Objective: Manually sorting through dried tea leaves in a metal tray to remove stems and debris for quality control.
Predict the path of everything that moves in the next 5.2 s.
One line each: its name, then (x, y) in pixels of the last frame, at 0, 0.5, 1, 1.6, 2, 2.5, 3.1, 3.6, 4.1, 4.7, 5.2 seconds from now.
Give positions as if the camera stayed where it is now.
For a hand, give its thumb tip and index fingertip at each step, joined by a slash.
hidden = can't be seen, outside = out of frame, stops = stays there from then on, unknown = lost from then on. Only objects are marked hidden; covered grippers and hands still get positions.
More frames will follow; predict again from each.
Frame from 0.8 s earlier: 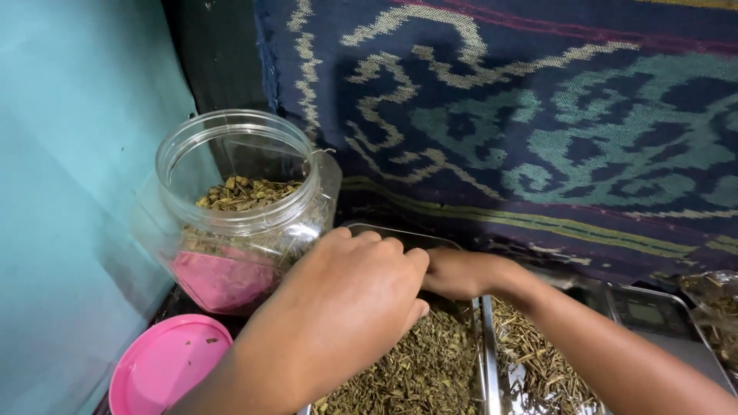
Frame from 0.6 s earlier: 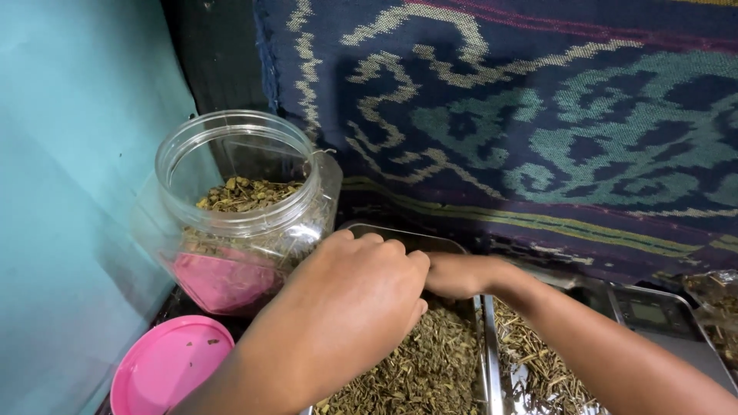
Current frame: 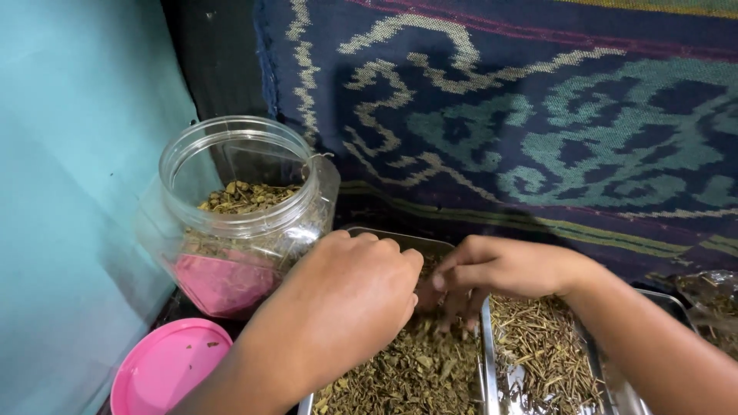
left hand: (411, 282)/(395, 295) (414, 292)/(395, 293) (402, 295)/(398, 311) (397, 226)/(394, 246) (299, 143)/(271, 183) (477, 284)/(451, 271) (474, 267)/(450, 269) (369, 163)/(357, 169) (383, 185)/(370, 159) (418, 279)/(384, 277) (405, 296)/(373, 279)
right hand: (438, 285)/(424, 309) (429, 363)/(426, 341) (428, 339)/(417, 332) (465, 336)/(440, 307) (447, 379)/(445, 369) (468, 285)/(459, 286) (479, 267)/(477, 274) (432, 295)/(424, 282) (339, 292)/(344, 299) (396, 287)/(388, 293) (415, 400)/(388, 298)

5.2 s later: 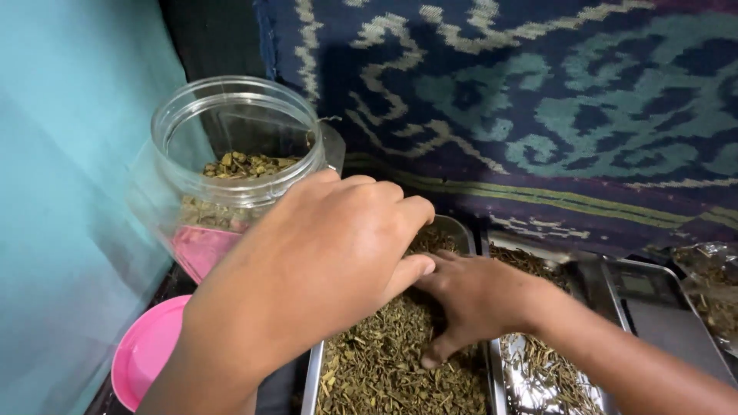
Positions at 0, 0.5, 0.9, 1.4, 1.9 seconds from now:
handful of dried tea leaves: hidden hidden (436, 253) (462, 244) hidden
left hand: (423, 267)/(390, 250) (438, 287)/(404, 270) (430, 281)/(408, 252) (454, 309)/(445, 258) (431, 261)/(419, 272)
right hand: (426, 371)/(394, 273) (415, 310)/(402, 280) (438, 283)/(410, 245) (442, 273)/(417, 254) (434, 281)/(439, 270)

